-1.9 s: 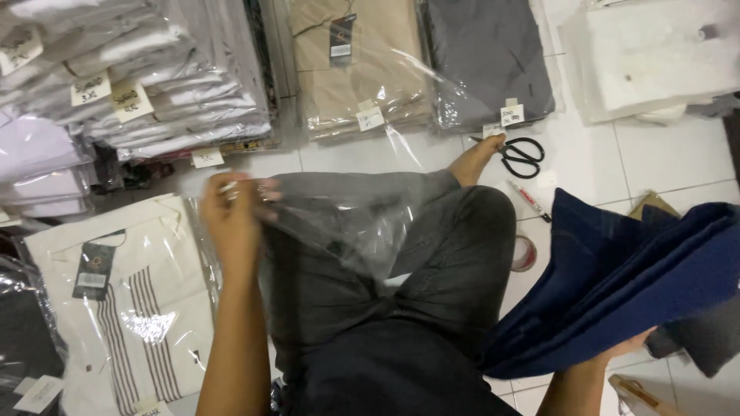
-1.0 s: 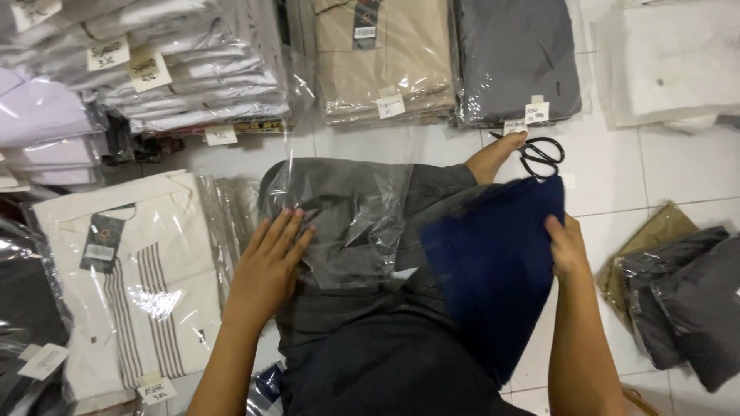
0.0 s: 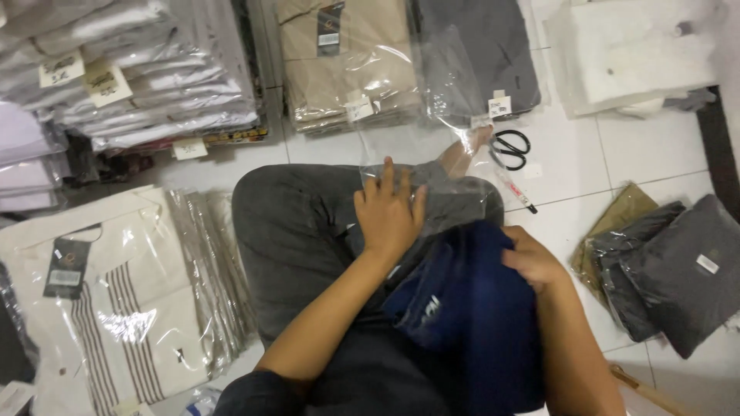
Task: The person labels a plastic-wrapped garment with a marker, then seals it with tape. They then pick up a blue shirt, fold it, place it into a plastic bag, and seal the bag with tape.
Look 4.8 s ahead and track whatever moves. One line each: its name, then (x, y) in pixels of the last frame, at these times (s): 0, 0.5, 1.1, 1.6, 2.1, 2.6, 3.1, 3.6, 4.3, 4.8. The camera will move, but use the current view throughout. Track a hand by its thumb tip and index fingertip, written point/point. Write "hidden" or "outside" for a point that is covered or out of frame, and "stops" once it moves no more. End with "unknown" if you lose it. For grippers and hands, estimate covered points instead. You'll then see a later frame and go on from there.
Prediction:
folded navy blue garment: (474, 306) (473, 306) (472, 307) (464, 292) (477, 290) (470, 274) (468, 276) (469, 273) (488, 254) (485, 257)
clear plastic bag: (422, 144) (440, 137) (440, 140) (439, 136) (453, 139) (459, 133) (451, 142) (447, 145) (444, 152) (441, 149)
left hand: (425, 187)/(406, 173) (446, 214)/(435, 192) (432, 215)/(435, 187) (438, 206)/(432, 189) (439, 216)/(443, 195) (420, 208)/(375, 184) (413, 228)/(411, 227) (419, 238)/(416, 231) (433, 253)/(431, 226) (421, 234)/(429, 236)
right hand: (492, 262)/(487, 247) (475, 249)/(484, 245) (494, 263)/(496, 251) (481, 243)/(491, 227) (496, 218)/(504, 226) (527, 215)/(512, 222) (536, 217)/(515, 219) (438, 315)/(498, 250) (479, 308)/(490, 254) (464, 301)/(458, 248)

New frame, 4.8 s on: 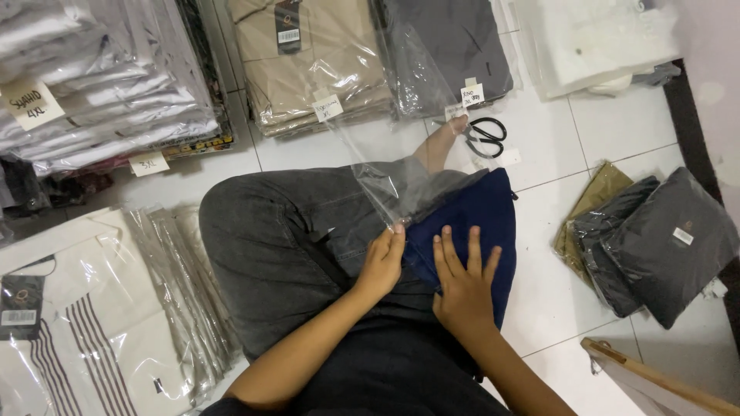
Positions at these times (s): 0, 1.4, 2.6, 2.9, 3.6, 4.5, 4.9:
folded navy blue garment: (465, 243) (453, 229) (461, 229) (461, 232) (465, 236) (458, 236) (412, 246)
clear plastic bag: (410, 136) (402, 124) (402, 121) (396, 125) (385, 123) (442, 127) (452, 90)
left hand: (399, 226)/(407, 227) (381, 224)/(388, 211) (382, 235)/(376, 208) (385, 239)/(375, 214) (380, 219)/(369, 215) (421, 169)/(410, 156) (394, 177)/(394, 163)
right hand: (449, 288)/(437, 236) (451, 270)/(424, 218) (440, 270)/(416, 218) (431, 266)/(409, 216) (409, 257)/(402, 208) (521, 180)/(511, 191) (554, 173)/(533, 170)

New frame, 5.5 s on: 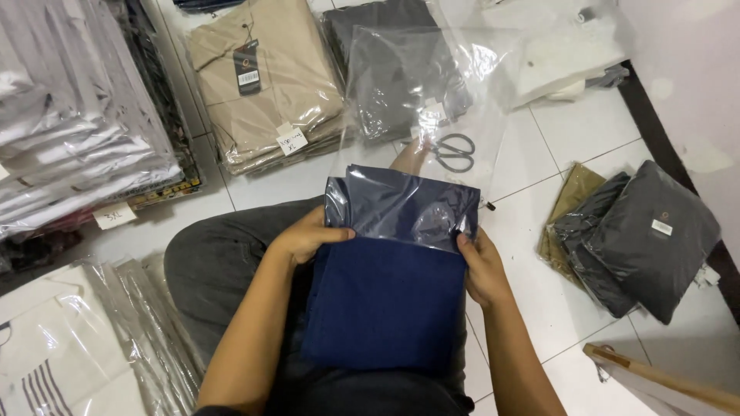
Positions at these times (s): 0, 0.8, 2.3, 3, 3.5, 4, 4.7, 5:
folded navy blue garment: (391, 268) (416, 282) (425, 235) (426, 230) (399, 211) (390, 218) (379, 219) (375, 218)
clear plastic bag: (416, 139) (431, 195) (425, 235) (426, 233) (399, 215) (391, 222) (379, 223) (375, 218)
left hand: (351, 239)/(354, 216) (375, 268)/(374, 256) (366, 317)/(356, 268) (382, 307)/(351, 231) (357, 277)/(343, 230) (336, 326)/(316, 291) (358, 324)/(375, 302) (354, 313)/(368, 296)
right hand: (461, 233)/(456, 222) (480, 270)/(484, 261) (453, 335)/(507, 284) (461, 314)/(514, 265) (434, 279)/(469, 234) (458, 305)/(477, 274) (438, 331)/(439, 323) (413, 300)/(403, 293)

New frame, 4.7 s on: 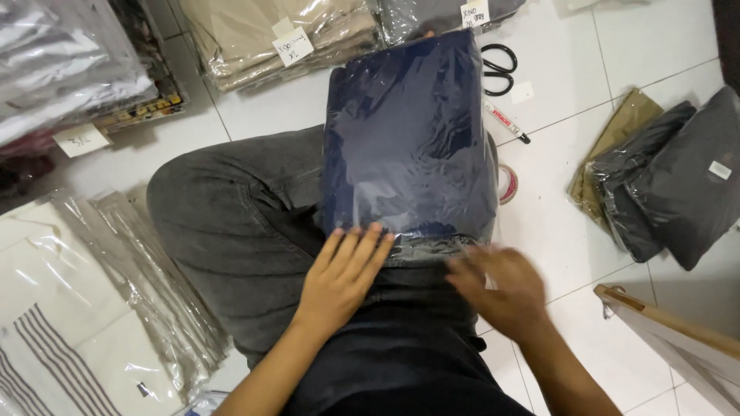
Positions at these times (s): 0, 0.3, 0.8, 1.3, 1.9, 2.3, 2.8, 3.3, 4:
folded navy blue garment: (407, 141) (404, 139) (398, 141) (394, 139) (395, 138) (402, 132) (405, 132) (409, 133) (424, 157)
clear plastic bag: (407, 146) (404, 139) (398, 141) (394, 139) (395, 138) (402, 132) (405, 132) (409, 133) (424, 157)
left hand: (373, 258)/(395, 236) (370, 246)/(387, 228) (353, 238)/(368, 235) (345, 241)/(363, 236) (356, 234)/(348, 231) (338, 235)/(338, 231) (329, 233)/(325, 234) (335, 224)/(310, 204) (361, 246)/(360, 225)
right hand: (457, 272)/(460, 264) (437, 238)/(426, 229) (443, 238)/(456, 230) (472, 234)/(474, 229) (473, 210)/(478, 225) (479, 210)/(482, 222) (484, 212)/(490, 227) (488, 215)/(494, 203) (442, 229)/(429, 197)

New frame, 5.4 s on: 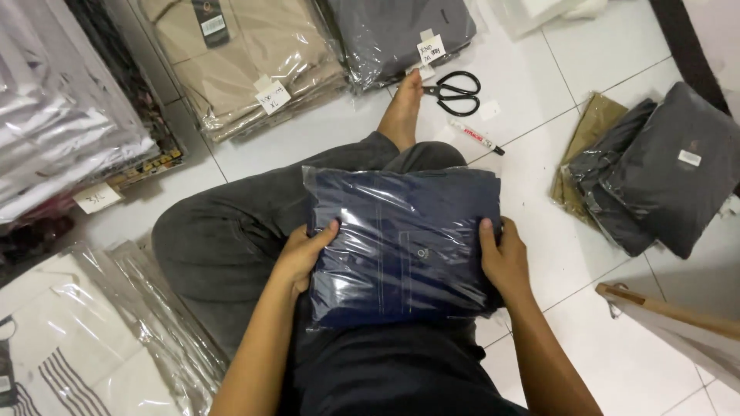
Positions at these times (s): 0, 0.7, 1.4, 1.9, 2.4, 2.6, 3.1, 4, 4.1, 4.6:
folded navy blue garment: (405, 246) (414, 229) (405, 225) (404, 227) (404, 231) (399, 230) (420, 209) (397, 111) (370, 137) (314, 217)
clear plastic bag: (405, 246) (414, 229) (405, 225) (404, 227) (404, 231) (399, 230) (425, 204) (397, 111) (370, 137) (315, 219)
left hand: (334, 221)/(333, 231) (318, 201)/(330, 205) (331, 207)/(331, 213) (330, 214)/(326, 214) (435, 173)/(421, 146) (509, 169)/(471, 155) (473, 106)/(476, 101) (235, 23)/(264, 30) (254, 180)/(267, 178) (256, 313)/(260, 315)
right hand: (486, 220)/(493, 220) (516, 204)/(507, 202) (504, 197)/(501, 196) (509, 184)/(505, 194) (523, 217)/(493, 224) (502, 244)/(484, 244) (518, 224)/(513, 224) (531, 61)/(545, 87) (468, 158)/(500, 176) (382, 314)/(388, 291)

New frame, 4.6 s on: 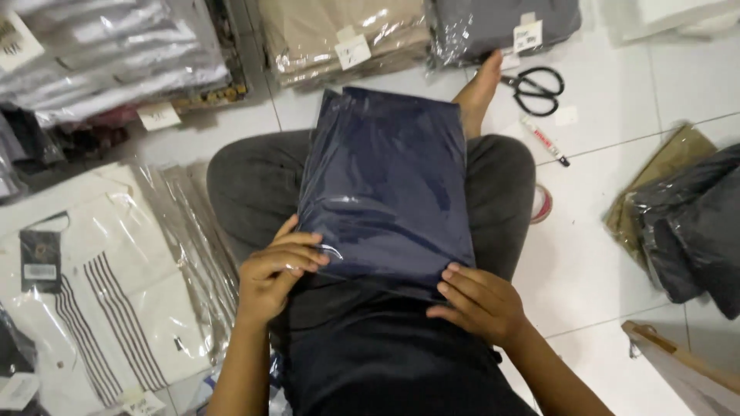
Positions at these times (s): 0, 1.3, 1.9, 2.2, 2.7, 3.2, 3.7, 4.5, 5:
folded navy blue garment: (387, 191) (382, 181) (389, 175) (387, 171) (384, 168) (383, 179) (388, 181) (414, 191) (414, 191)
clear plastic bag: (387, 193) (382, 181) (389, 175) (387, 171) (384, 168) (383, 181) (388, 184) (413, 195) (413, 195)
roll of masking tape: (541, 202) (541, 202) (541, 202) (541, 202) (541, 202) (541, 202) (541, 202) (573, 219) (499, 257)
left hand: (311, 268)/(315, 271) (298, 292)/(310, 284) (309, 265)/(290, 242) (309, 257)/(296, 242) (296, 253)/(289, 243) (310, 283)/(284, 254) (384, 285)/(376, 279) (445, 294)/(442, 266) (499, 324)/(475, 201)
right hand: (427, 305)/(441, 285) (458, 278)/(458, 279) (455, 265)/(487, 244) (325, 306)/(299, 275) (495, 215)/(428, 213) (542, 257)/(500, 256) (472, 289)/(474, 286) (576, 248)/(574, 243) (513, 303)/(504, 285)

